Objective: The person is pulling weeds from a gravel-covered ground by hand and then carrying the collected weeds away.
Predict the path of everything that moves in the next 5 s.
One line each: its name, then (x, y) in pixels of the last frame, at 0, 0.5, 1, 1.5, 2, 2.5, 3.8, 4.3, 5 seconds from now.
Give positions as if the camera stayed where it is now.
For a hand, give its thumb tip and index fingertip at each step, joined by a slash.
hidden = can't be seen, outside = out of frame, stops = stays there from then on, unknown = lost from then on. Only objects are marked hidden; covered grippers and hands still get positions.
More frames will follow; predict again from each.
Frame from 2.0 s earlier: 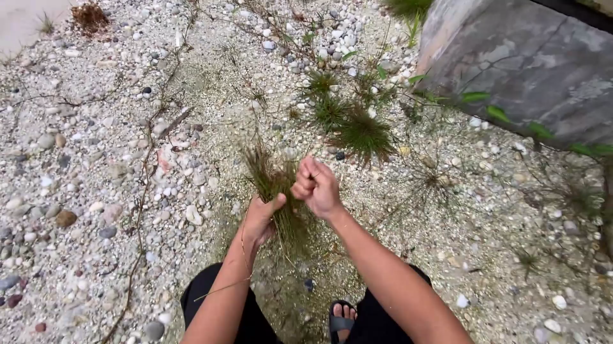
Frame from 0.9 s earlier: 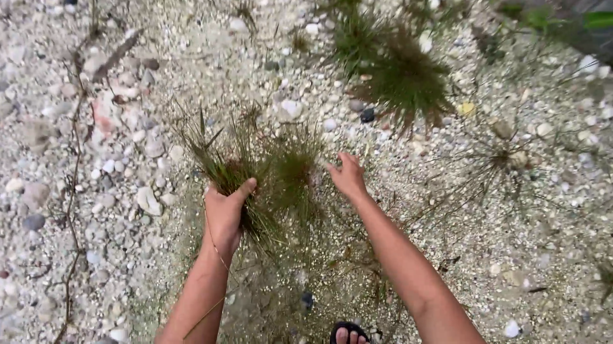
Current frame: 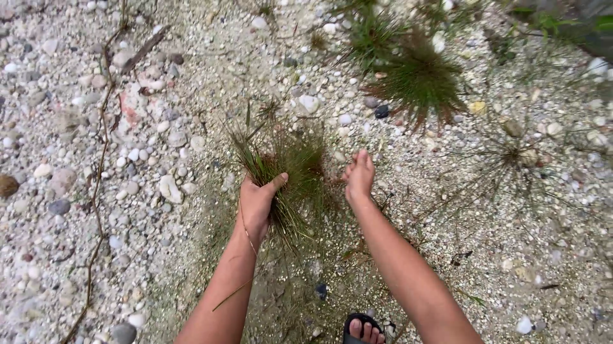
bundle of grassy weeds: (265, 176) (300, 168) (272, 171) (266, 173) (277, 168) (271, 172) (408, 193) (491, 153) (463, 175)
small green grass tuft: (305, 162) (305, 162) (305, 162) (305, 162) (305, 162) (305, 162) (305, 162) (305, 162) (313, 174)
left hand: (292, 175)/(256, 175) (342, 190)/(306, 163) (299, 175)/(276, 165) (290, 178)/(264, 167) (289, 177)/(271, 171) (315, 172)/(271, 169) (368, 198)/(369, 195) (285, 189)/(288, 185) (322, 160)/(328, 156)
right hand: (368, 149)/(353, 155) (331, 150)/(320, 152) (356, 179)/(356, 162) (340, 181)/(340, 179) (389, 169)/(391, 162) (349, 192)/(346, 187) (384, 198)/(424, 191) (453, 145)/(503, 155) (445, 187)/(466, 179)

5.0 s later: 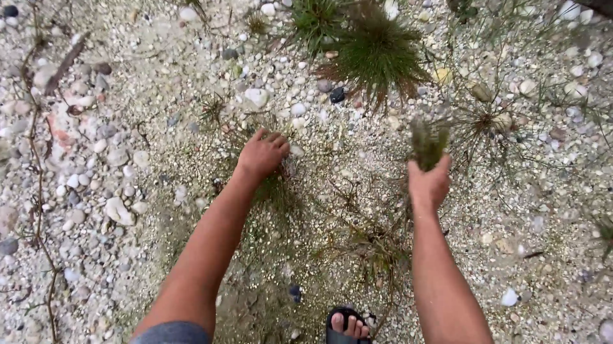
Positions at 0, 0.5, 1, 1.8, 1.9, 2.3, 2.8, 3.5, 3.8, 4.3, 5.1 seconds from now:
bundle of grassy weeds: (428, 153) (325, 151) (328, 156) (336, 154) (357, 155) (339, 160) (329, 156) (340, 154) (305, 144) (336, 154) (341, 158)
small green grass tuft: (271, 172) (262, 158) (252, 165) (252, 165) (252, 165) (252, 163) (253, 163) (240, 172) (240, 172) (240, 172) (256, 171)
left hand: (280, 155)/(286, 149) (265, 165)/(266, 167) (265, 188)/(269, 197) (314, 186)/(314, 182) (287, 170)/(291, 169) (265, 178)/(264, 179) (271, 178)/(274, 190) (212, 189)/(229, 204) (275, 170)/(280, 176) (272, 170)/(276, 170) (263, 174)/(261, 177)
right hand: (410, 169)/(432, 157) (307, 155)/(335, 157) (309, 166)/(338, 165) (316, 163)/(330, 154) (330, 160)/(365, 155) (323, 176)/(341, 161) (319, 174)/(342, 156) (319, 162)/(349, 154) (291, 150)/(295, 139) (311, 166)/(345, 153) (328, 167)/(357, 156)

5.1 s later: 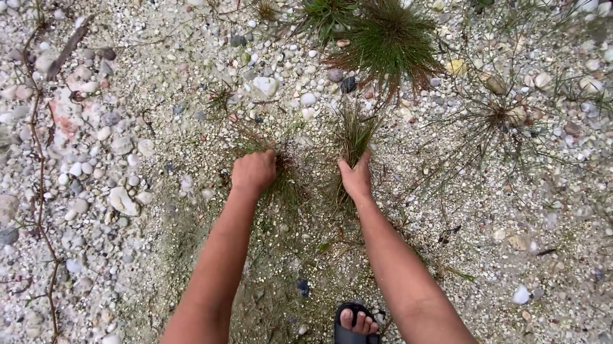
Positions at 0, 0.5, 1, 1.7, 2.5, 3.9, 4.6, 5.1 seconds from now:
bundle of grassy weeds: (352, 148) (357, 151) (340, 182) (336, 180) (317, 183) (339, 180) (362, 111) (340, 150)
small green grass tuft: (268, 159) (270, 170) (261, 163) (263, 165) (254, 170) (266, 164) (255, 190) (255, 190)
left hand: (272, 165)/(269, 168) (270, 148)/(271, 147) (270, 168)/(271, 168) (273, 174)/(273, 171) (295, 186)/(299, 184) (275, 171)/(274, 178) (222, 151)/(231, 126) (321, 206)/(324, 184)
right hand: (339, 157)/(368, 147) (342, 168)/(375, 149) (323, 194)/(355, 187) (320, 195)/(352, 187) (290, 177)/(318, 169) (326, 191)/(352, 181) (345, 139)/(380, 107) (319, 167)/(335, 159)

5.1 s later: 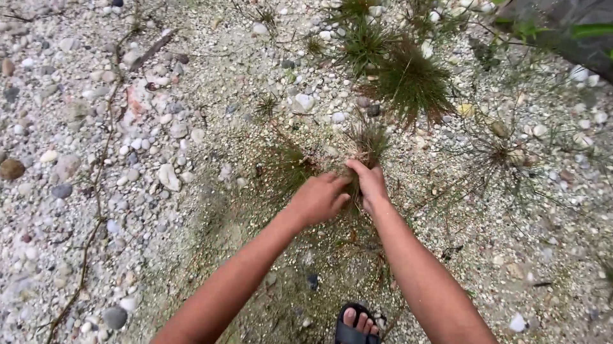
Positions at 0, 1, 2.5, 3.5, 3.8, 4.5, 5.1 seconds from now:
bundle of grassy weeds: (367, 155) (382, 170) (383, 171) (384, 179) (389, 183) (353, 168) (400, 178)
small green grass tuft: (289, 164) (305, 178) (304, 178) (307, 180) (305, 178) (297, 187) (306, 177)
left hand: (347, 196)/(350, 180) (303, 174)/(303, 179) (327, 169)/(333, 168) (305, 172)/(301, 179) (298, 165)/(295, 174) (302, 149)/(307, 144) (296, 165)/(296, 162)
right hand: (348, 165)/(360, 164) (366, 175)/(396, 173) (365, 176)/(372, 175) (363, 183)/(397, 185) (373, 191)/(400, 188) (342, 152)/(337, 160) (383, 175)/(405, 183)

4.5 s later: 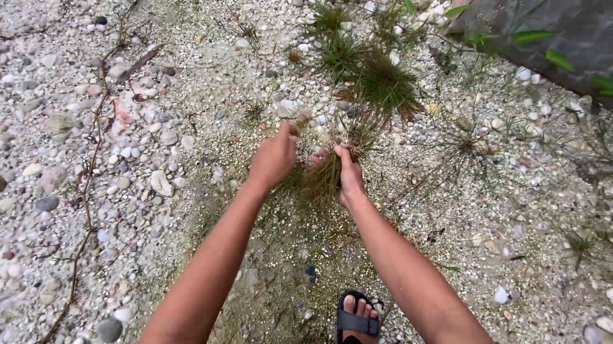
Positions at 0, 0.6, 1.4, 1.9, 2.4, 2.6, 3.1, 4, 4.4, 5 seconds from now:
bundle of grassy weeds: (340, 158) (381, 170) (381, 172) (370, 174) (355, 169) (348, 169) (339, 162) (374, 180) (367, 179) (349, 170)
small green grass tuft: (291, 178) (295, 177) (301, 187) (290, 181) (295, 179) (295, 179) (295, 179) (302, 184) (302, 182) (301, 178)
left hand: (294, 141)/(298, 138) (285, 166)/(284, 164) (300, 187)/(288, 189) (277, 180)/(271, 185) (240, 121)/(245, 132) (244, 129)/(253, 134) (316, 192)/(322, 180) (293, 182)/(287, 190) (295, 189)/(287, 196) (270, 148)/(273, 159)
right hand: (329, 142)/(325, 153) (366, 167)/(386, 175) (364, 175)/(386, 178) (350, 174)/(383, 178) (339, 170)/(364, 176) (338, 172)/(355, 175) (317, 147)/(347, 164) (359, 181)/(381, 184) (356, 185)/(369, 187) (331, 173)/(353, 177)

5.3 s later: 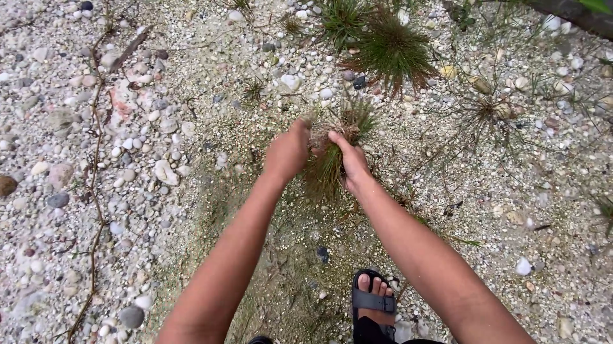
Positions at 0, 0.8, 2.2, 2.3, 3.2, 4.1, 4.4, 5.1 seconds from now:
bundle of grassy weeds: (340, 145) (380, 151) (363, 148) (360, 144) (354, 149) (359, 148) (353, 149) (385, 155)
small green grass tuft: (305, 160) (306, 162) (280, 156) (269, 148) (257, 143) (256, 136) (258, 146) hidden
left hand: (309, 133)/(311, 128) (297, 165)/(290, 166) (269, 157)/(268, 161) (261, 148)/(263, 159) (253, 148)/(258, 155) (257, 144)/(254, 151) (263, 157)/(261, 162) (299, 148)/(297, 152)
right hand: (325, 130)/(347, 145) (361, 152)/(397, 153) (347, 156)/(372, 151) (342, 155)/(371, 149) (345, 156)/(360, 153) (345, 153)/(372, 150) (338, 155)/(367, 150) (375, 159)/(391, 161)

